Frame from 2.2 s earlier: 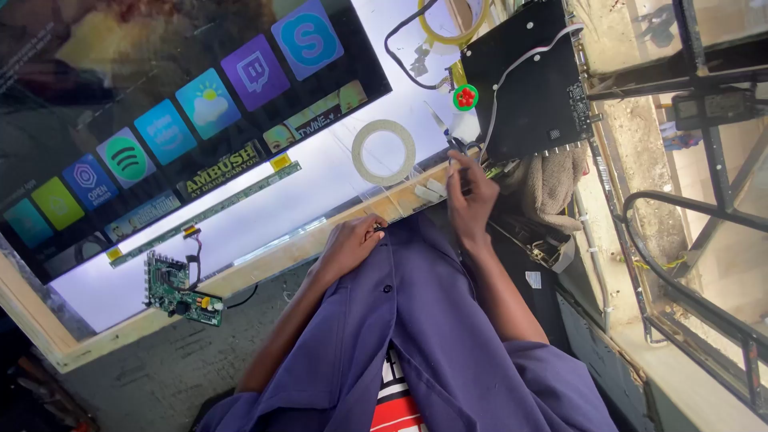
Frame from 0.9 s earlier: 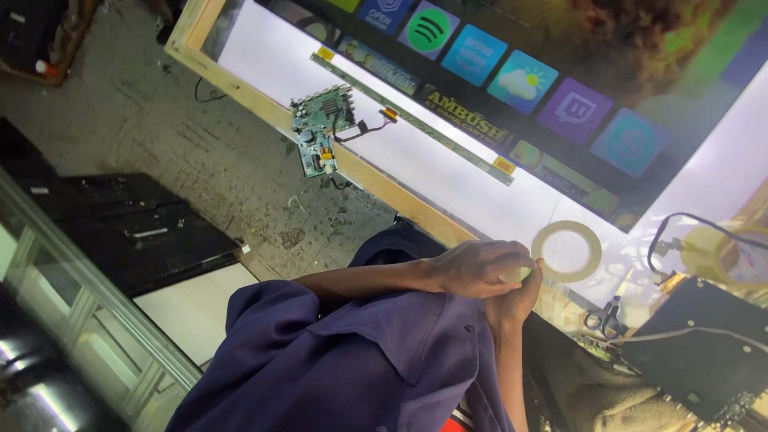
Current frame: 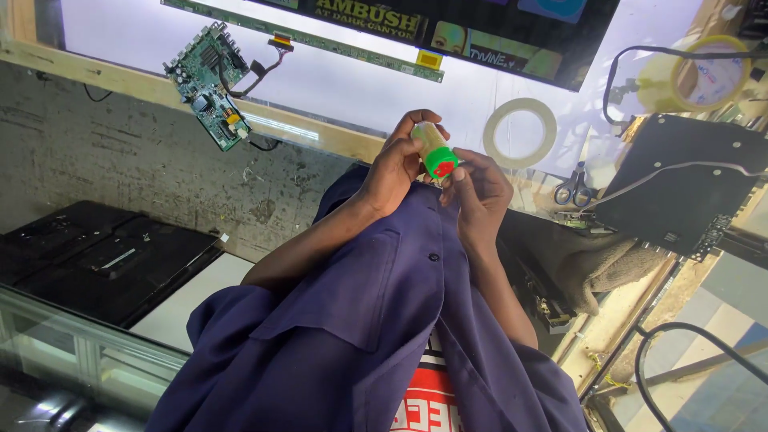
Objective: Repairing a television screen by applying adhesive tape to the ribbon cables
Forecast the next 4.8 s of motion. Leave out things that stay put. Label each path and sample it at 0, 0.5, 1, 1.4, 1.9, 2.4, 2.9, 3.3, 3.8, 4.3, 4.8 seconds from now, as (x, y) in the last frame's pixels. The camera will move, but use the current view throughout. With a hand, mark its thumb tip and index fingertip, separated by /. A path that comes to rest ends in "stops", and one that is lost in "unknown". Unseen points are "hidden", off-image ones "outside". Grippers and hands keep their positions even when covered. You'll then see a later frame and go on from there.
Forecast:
toothpick container with green cap: (434, 151) (440, 162) (435, 164) (431, 154) (436, 153) (441, 145) (440, 143) (438, 138) (457, 160) (627, 152) (639, 147)
wooden toothpick: hidden hidden hidden hidden hidden hidden (467, 170) (501, 183) hidden hidden hidden
left hand: (420, 140)/(435, 117) (436, 176)/(441, 137) (436, 176)/(434, 137) (426, 171)/(422, 120) (430, 169)/(426, 120) (430, 155)/(434, 112) (431, 153)/(433, 110) (422, 141)/(434, 108) (445, 147)/(463, 135) (470, 175)/(486, 164) (462, 169)/(474, 165)
right hand: (458, 169)/(460, 151) (453, 181)/(452, 154) (447, 185)/(449, 155) (447, 186)/(450, 159) (454, 181)/(456, 180) (463, 178)/(472, 176) (465, 171)/(467, 170) (505, 189)/(503, 187) (467, 177)/(493, 148) (615, 152)/(653, 144) (617, 147)/(672, 135)

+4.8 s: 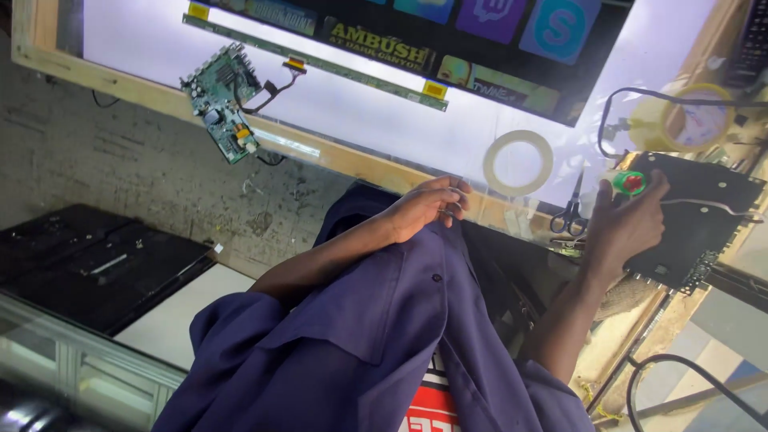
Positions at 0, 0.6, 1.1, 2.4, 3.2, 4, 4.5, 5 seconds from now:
wooden toothpick: hidden (458, 204) (440, 141) (447, 108) stops
left hand: (458, 196)/(469, 192) (457, 204)/(459, 197) (425, 131)/(427, 131) (421, 110)/(427, 102) (420, 109)/(427, 104) (420, 110)/(427, 104) (418, 110)/(426, 103) (424, 121)/(437, 108)
right hand: (604, 183)/(656, 175) (455, 214)/(475, 167) (422, 138)/(429, 145) (454, 106)/(450, 110) stops

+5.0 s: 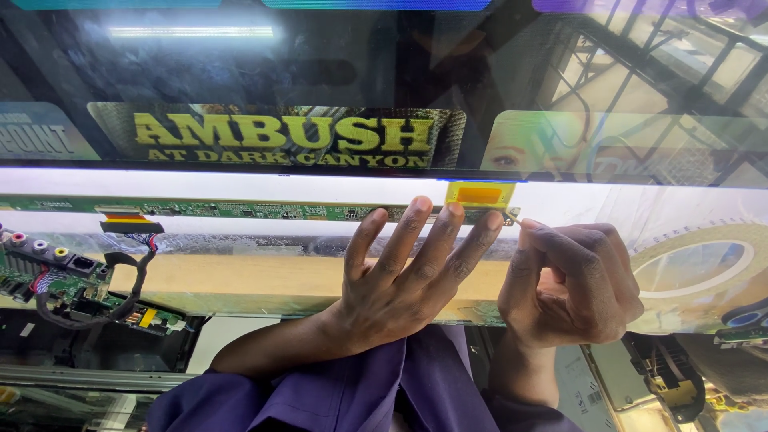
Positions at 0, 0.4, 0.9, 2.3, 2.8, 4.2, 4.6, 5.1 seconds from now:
left hand: (467, 253)/(494, 221) (450, 251)/(494, 218) (456, 251)/(491, 217) (450, 250)/(498, 219) (443, 247)/(499, 215) stops

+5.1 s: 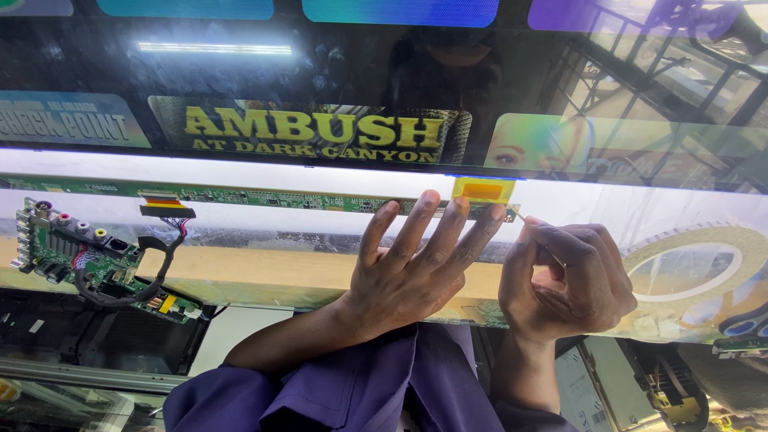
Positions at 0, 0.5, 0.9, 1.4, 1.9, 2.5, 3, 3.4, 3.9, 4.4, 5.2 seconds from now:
wooden toothpick: (523, 218) (529, 226) (528, 223) (528, 223) (527, 224) (529, 225) (565, 272) (608, 376) (589, 391) (593, 418) outside
left hand: (446, 243)/(498, 213) (449, 245)/(497, 215) (450, 246)/(496, 214) (451, 244)/(496, 212) (451, 245)/(497, 213) (455, 245)/(499, 208) (463, 237)/(498, 211) (465, 250)/(504, 228) (471, 260)/(516, 243) (469, 276)/(518, 272) (470, 284)/(517, 277)
right hand: (539, 217)/(529, 235) (542, 218)/(533, 239) (539, 218)/(533, 239) (543, 218)/(534, 237) (543, 218)/(533, 239) (542, 223)/(538, 237) (565, 247)/(555, 243) (612, 300)/(592, 269) (591, 303)/(585, 287) (575, 310)/(578, 303) (578, 333)/(578, 333)

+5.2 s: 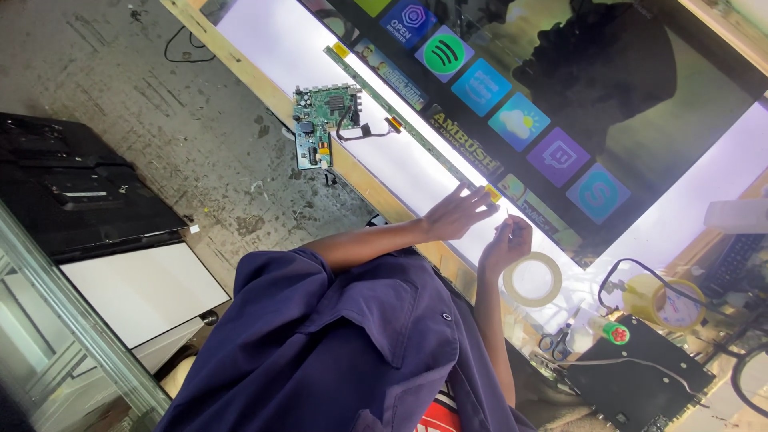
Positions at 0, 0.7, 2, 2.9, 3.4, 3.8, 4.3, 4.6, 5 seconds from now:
roll of thin white tape: (532, 278) (532, 278) (454, 238) (438, 226) (428, 227) (424, 224) (425, 224) (434, 223) (448, 229)
wooden toothpick: (509, 221) (475, 236) stops
left hand: (469, 219)/(494, 209) (421, 208)/(440, 199) (459, 208)/(476, 195) (426, 230)/(436, 240) (428, 194)/(442, 178) (424, 193)/(435, 186) (427, 207)/(434, 208) (421, 196)/(432, 178) (422, 224)/(428, 213)
right hand: (510, 219)/(510, 219) (497, 257)/(509, 246) (463, 252)/(462, 231) (422, 238)/(432, 223) (428, 240)/(432, 214) (417, 240)/(425, 216) (414, 237)/(424, 215) (409, 234)/(432, 213) (412, 232)/(444, 212)

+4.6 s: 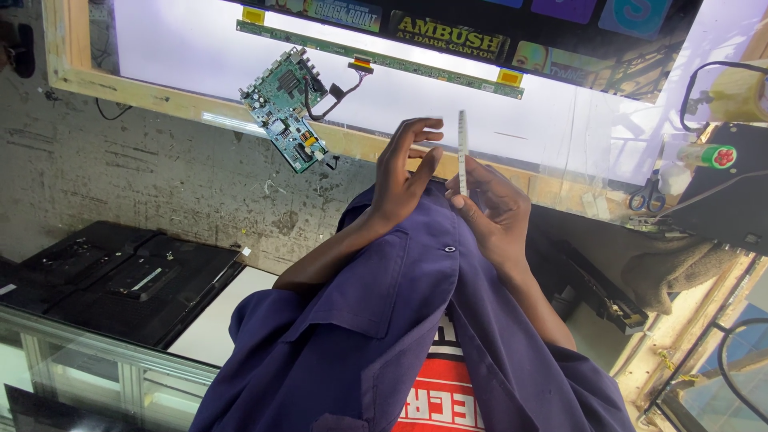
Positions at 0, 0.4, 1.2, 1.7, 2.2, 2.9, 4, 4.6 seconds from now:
roll of thin white tape: (462, 155) (482, 154) (491, 153) (494, 157) (512, 181) (557, 126) (552, 129) (552, 129)
left hand: (439, 148)/(439, 119) (457, 180)/(458, 167) (460, 179)/(452, 182) (459, 177)/(463, 171) (467, 162)/(470, 160) (491, 87)/(488, 90) (488, 81)/(483, 82) (484, 82)/(482, 83)
right hand: (449, 198)/(460, 159) (450, 191)/(474, 150) (453, 186)/(478, 149) (458, 187)/(482, 150) (493, 173)/(500, 166) (539, 102)/(541, 108) (538, 93)/(532, 97) (539, 95)/(532, 97)

